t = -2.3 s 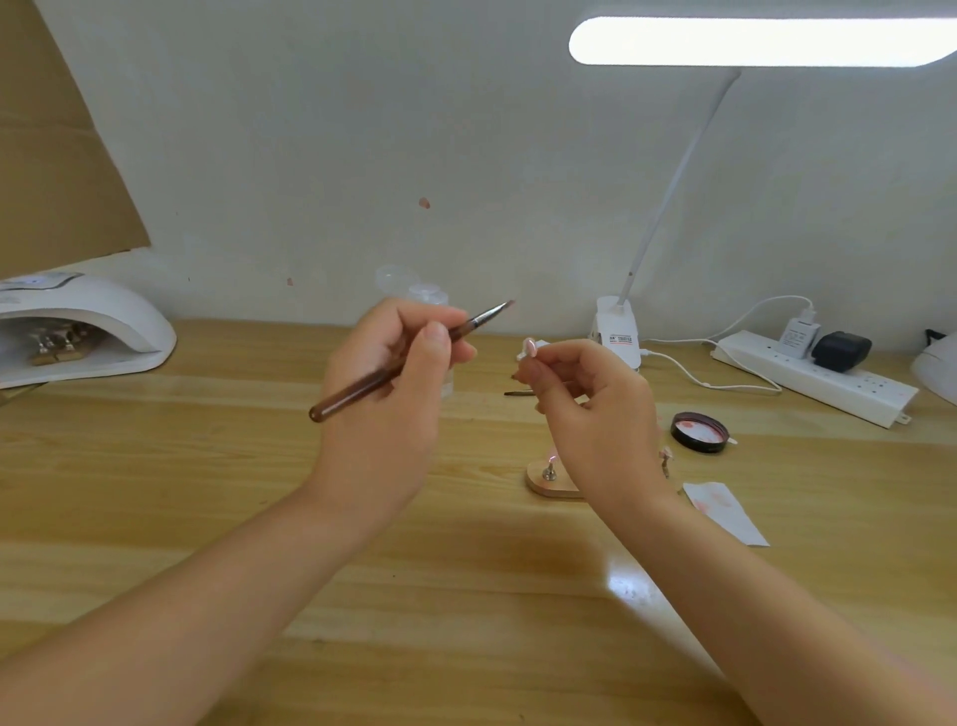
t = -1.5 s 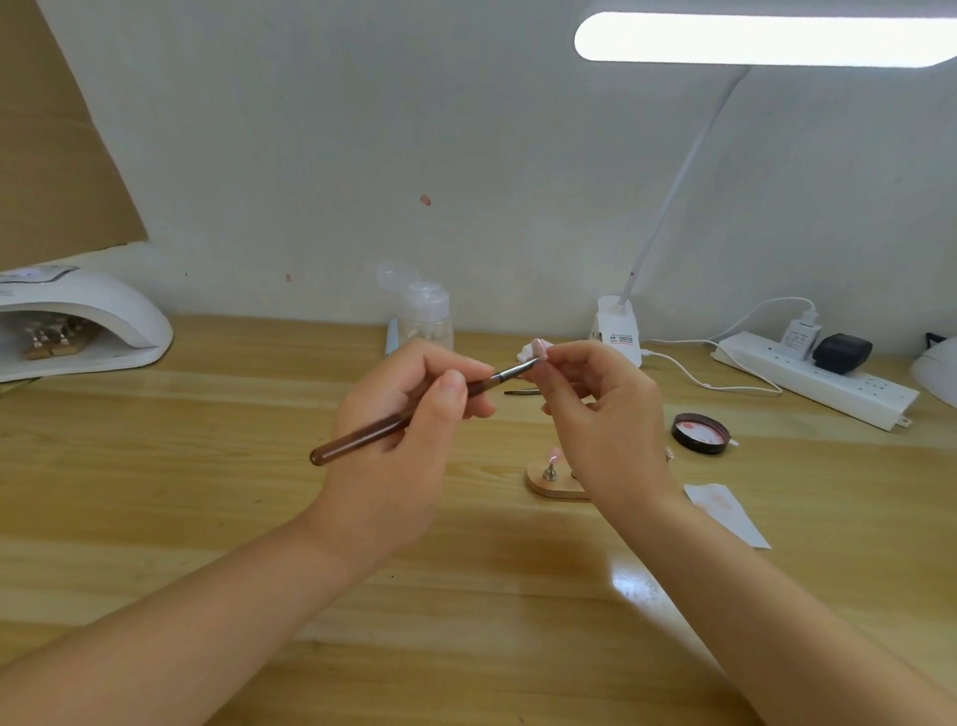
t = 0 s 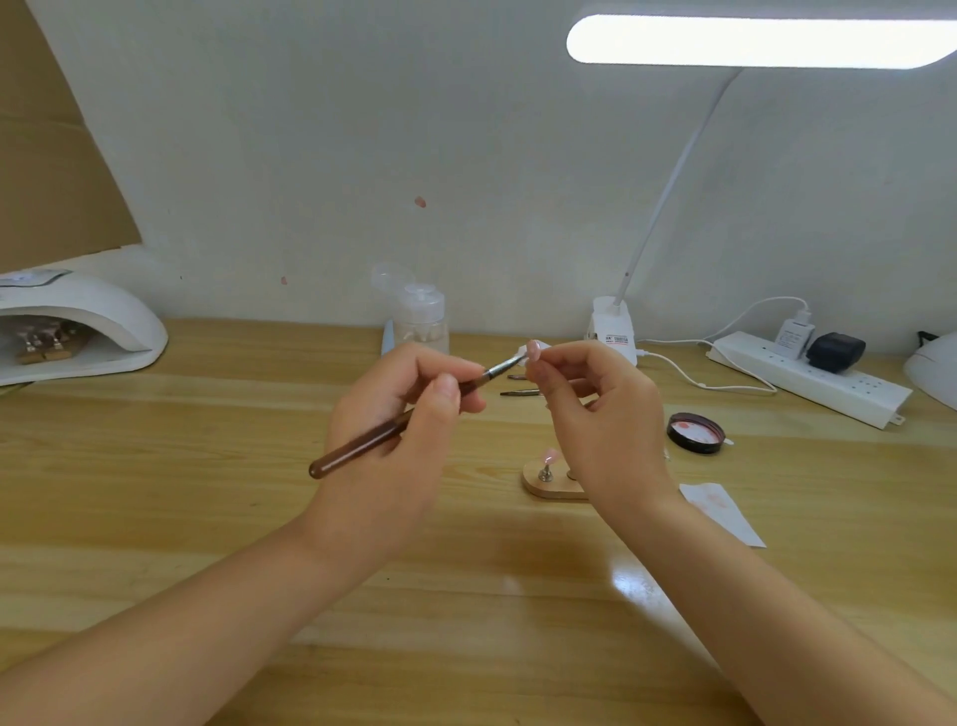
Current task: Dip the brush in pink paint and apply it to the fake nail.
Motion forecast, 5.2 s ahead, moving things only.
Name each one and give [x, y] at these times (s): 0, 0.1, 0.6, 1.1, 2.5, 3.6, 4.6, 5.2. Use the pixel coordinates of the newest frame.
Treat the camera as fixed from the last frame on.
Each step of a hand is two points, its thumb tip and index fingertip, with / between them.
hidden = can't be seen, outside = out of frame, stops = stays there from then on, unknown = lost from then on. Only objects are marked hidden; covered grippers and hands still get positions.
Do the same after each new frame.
brown-handled nail brush: [423, 410] [432, 400] [423, 421] [455, 349] [535, 346] [554, 451] [558, 452] [548, 456]
pink fake nail on metal peg: [532, 353] [530, 355] [535, 355] [635, 353] [626, 435] [634, 399] stops
left hand: [447, 374]/[483, 372] [462, 366]/[488, 360] [455, 387]/[488, 391] [504, 326]/[509, 345] [549, 356]/[554, 360] [584, 428]/[603, 402] [592, 432]/[610, 409] [579, 429]/[609, 419]
right hand: [530, 352]/[529, 364] [527, 352]/[529, 367] [529, 352]/[531, 365] [628, 361]/[629, 364] [618, 447]/[627, 448] [633, 407]/[631, 413] [628, 405]/[626, 413] [626, 408]/[623, 414]

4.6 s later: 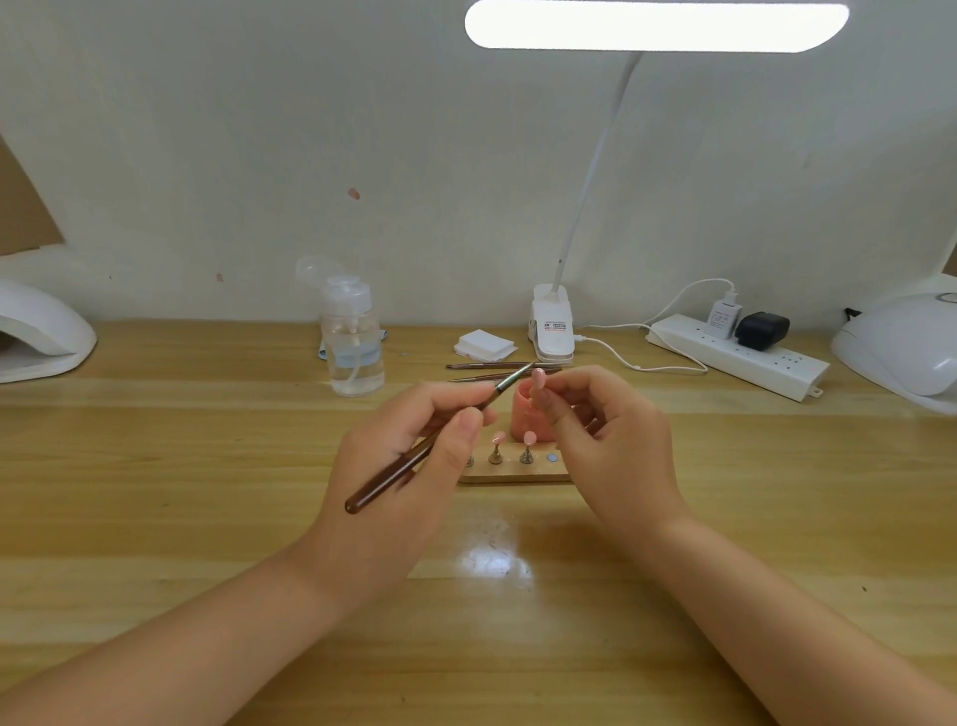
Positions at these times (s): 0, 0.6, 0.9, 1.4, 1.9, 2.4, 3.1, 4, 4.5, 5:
brown-handled nail brush: [443, 434] [430, 439] [422, 447] [436, 434] [442, 445] [421, 446] [418, 449] [428, 427] [397, 436] [405, 443]
pink fake nail on metal peg: [538, 382] [537, 383] [537, 382] [531, 384] [534, 378] [531, 384] [534, 382] [536, 379] [558, 406] [550, 444]
left hand: [473, 412]/[498, 390] [460, 410]/[493, 399] [453, 416]/[489, 421] [462, 411]/[491, 390] [473, 423]/[502, 398] [456, 414]/[490, 409] [449, 416]/[483, 422] [459, 403]/[486, 399] [421, 412]/[451, 408] [429, 420]/[455, 414]
right hand: [535, 387]/[536, 395] [534, 390]/[533, 396] [534, 391]/[533, 392] [528, 394]/[529, 394] [535, 386]/[535, 393] [531, 390]/[534, 397] [533, 391]/[532, 394] [530, 391]/[532, 391] [550, 413]/[555, 418] [546, 439]/[548, 450]

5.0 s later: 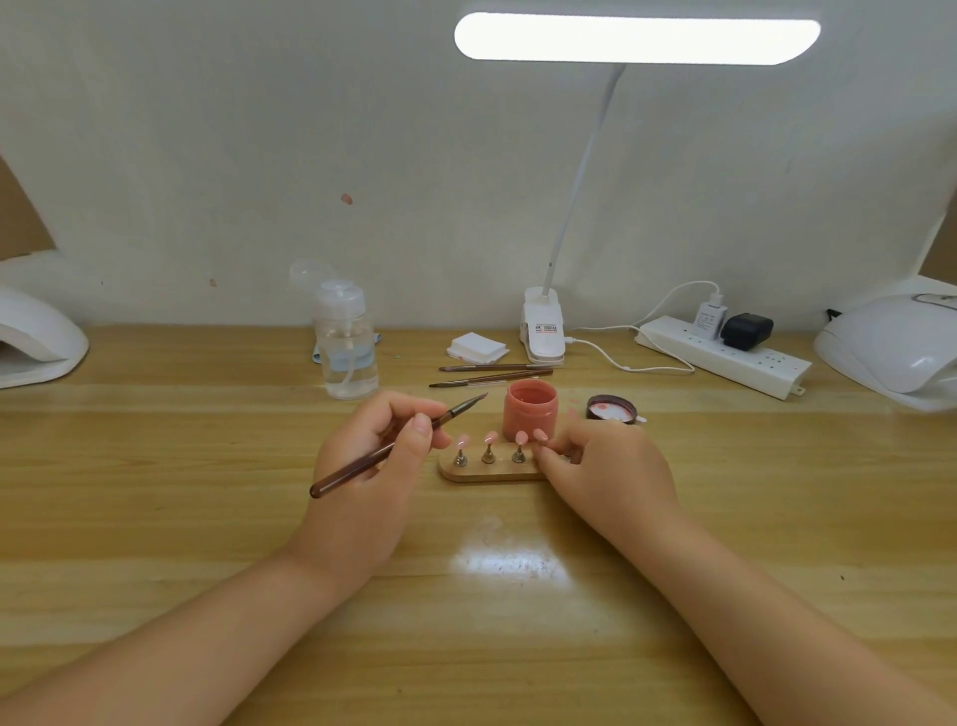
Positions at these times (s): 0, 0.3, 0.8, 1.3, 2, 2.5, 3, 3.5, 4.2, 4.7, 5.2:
brown-handled nail brush: [399, 443] [397, 442] [398, 442] [400, 445] [451, 468] [448, 471] [430, 459] [506, 337] [457, 342] [425, 360] [433, 409]
pink fake nail on metal peg: [540, 442] [516, 453] stops
pink fake nail on metal peg: hidden [569, 447] [569, 447] [547, 447] [537, 393] [537, 399] [568, 390] [565, 415] [552, 417] [551, 414] [545, 386]
oval wooden nail base: [511, 466] [511, 466] [512, 464] [490, 472] stops
left hand: [422, 420]/[448, 414] [420, 419]/[444, 412] [422, 416]/[445, 412] [427, 419]/[449, 413] [486, 447]/[511, 419] [479, 444]/[510, 427] [473, 435]/[498, 433] [517, 339]/[509, 357] [467, 349]/[471, 353] [436, 364]/[445, 365] [464, 393]/[478, 373]
right hand: [537, 438]/[540, 449] [567, 391]/[578, 409] [556, 466]/[563, 443] [540, 453]/[537, 444] [532, 409]/[529, 407] [544, 410]/[530, 404] [561, 402]/[561, 396] [556, 418]/[561, 416] [553, 429]/[551, 428] [551, 427]/[551, 424] [547, 396]/[542, 387]

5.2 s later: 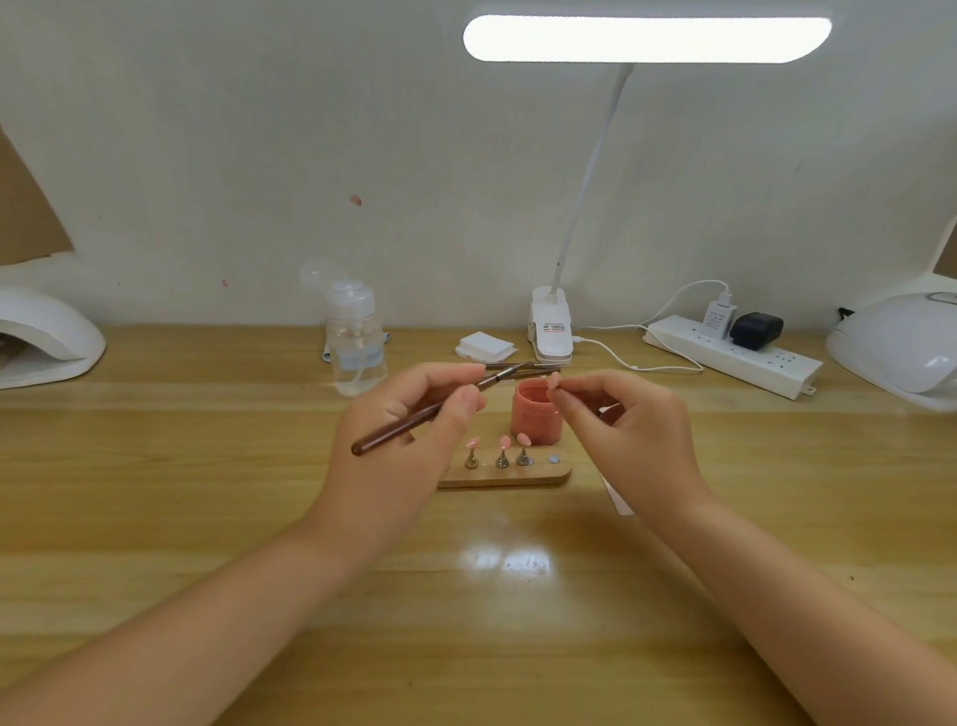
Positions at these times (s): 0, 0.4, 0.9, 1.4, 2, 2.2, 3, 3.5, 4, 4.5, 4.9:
brown-handled nail brush: [443, 407] [465, 443] [464, 442] [456, 457] [459, 446] [445, 434] [452, 456] [435, 440] [436, 434] [434, 456] [441, 434]
left hand: [473, 392]/[487, 372] [500, 420]/[532, 395] [499, 422]/[525, 401] [491, 433]/[517, 424] [494, 424]/[517, 410] [478, 412]/[499, 404] [485, 434]/[511, 425] [471, 410]/[488, 411] [470, 406]/[488, 410] [466, 425]/[494, 425] [474, 410]/[493, 405]
right hand: [555, 395]/[550, 386] [555, 401]/[549, 388] [553, 397]/[547, 387] [553, 406]/[546, 395] [551, 400]/[541, 389] [549, 400]/[540, 391] [547, 403]/[542, 402] stops

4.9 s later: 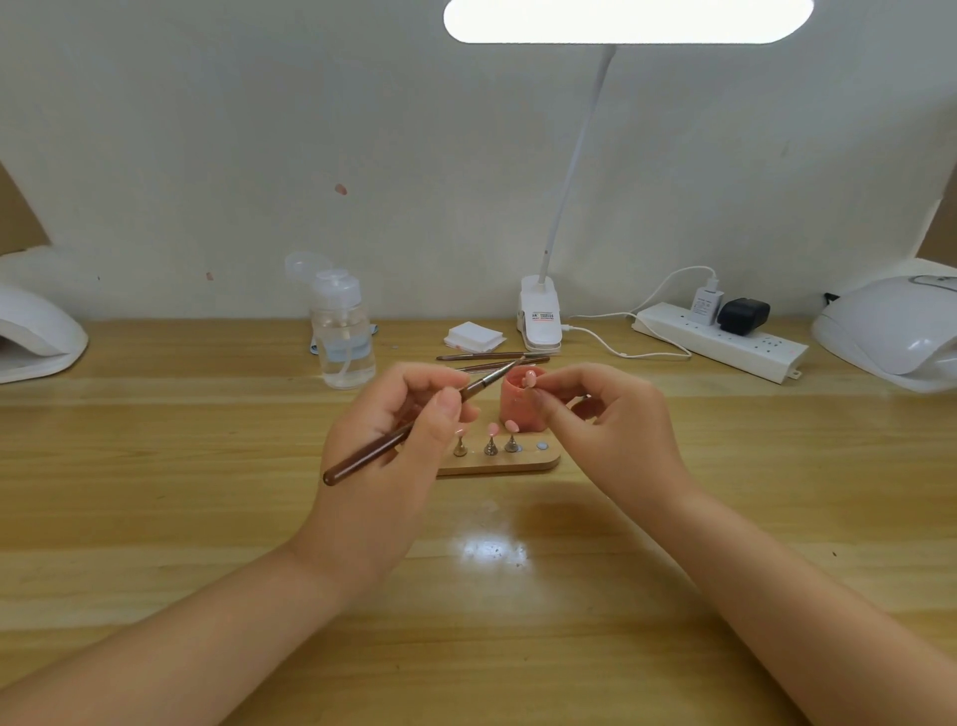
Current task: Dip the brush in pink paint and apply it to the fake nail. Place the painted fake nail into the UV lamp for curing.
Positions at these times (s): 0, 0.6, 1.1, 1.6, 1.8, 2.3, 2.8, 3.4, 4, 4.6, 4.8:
brown-handled nail brush: [425, 419] [381, 405] [374, 403] [336, 368] [348, 321] [769, 351] [762, 399] [727, 393] [725, 396] [748, 362] [665, 371]
pink fake nail on metal peg: [511, 437] [511, 437] [511, 437] [510, 400] [615, 310] hidden hidden hidden hidden hidden hidden
pink fake nail on metal peg: [529, 383] [542, 420] [539, 436] [547, 399] [651, 323] hidden hidden hidden hidden hidden hidden
oval wooden nail base: [486, 457] [486, 457] [484, 456] [486, 424] [584, 326] outside outside [947, 367] [947, 367] hidden hidden
left hand: [458, 394]/[477, 390] [402, 382]/[422, 372] [395, 381]/[412, 371] [362, 339]/[377, 331] [376, 287]/[402, 277] [790, 338]/[813, 339] [769, 384]/[798, 387] [737, 374]/[764, 375] [734, 377]/[760, 379] [768, 346]/[760, 348] [695, 354]/[706, 351]
right hand: [531, 391]/[525, 391] [536, 422]/[542, 431] [522, 470]/[538, 451] [530, 442]/[552, 413] [638, 354]/[652, 337] outside outside outside outside/[946, 288] [863, 344]/[800, 293] [757, 375]/[673, 319]

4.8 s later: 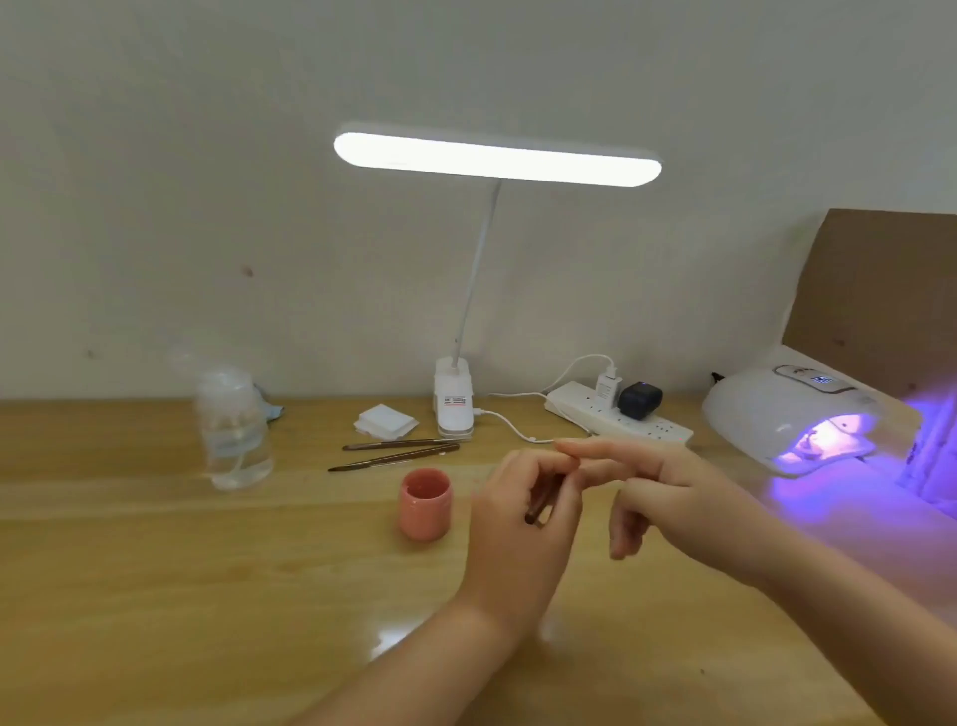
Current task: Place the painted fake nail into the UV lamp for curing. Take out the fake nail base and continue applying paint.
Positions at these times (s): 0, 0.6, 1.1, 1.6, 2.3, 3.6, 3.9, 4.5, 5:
brown-handled nail brush: [549, 491] [206, 476] [138, 517] [114, 535] [133, 526] [399, 529] [398, 533] [403, 517] [327, 553]
rectangular wooden nail base: hidden outside outside outside outside [329, 519] [336, 522] [345, 585] [328, 620]
rectangular wooden nail base: hidden hidden hidden hidden outside [337, 499] [335, 499] [335, 499] hidden
left hand: [576, 473]/[584, 474] outside outside outside outside [288, 515]/[266, 456] [290, 531]/[277, 453] [284, 591]/[300, 507] [362, 571]/[338, 540]
right hand: [630, 495]/[553, 443] [246, 506]/[193, 440] [166, 576]/[120, 496] [153, 591]/[93, 530] [181, 575]/[114, 514] [433, 545]/[394, 504] [432, 550]/[393, 508] [444, 543]/[397, 491] [395, 574]/[333, 514]

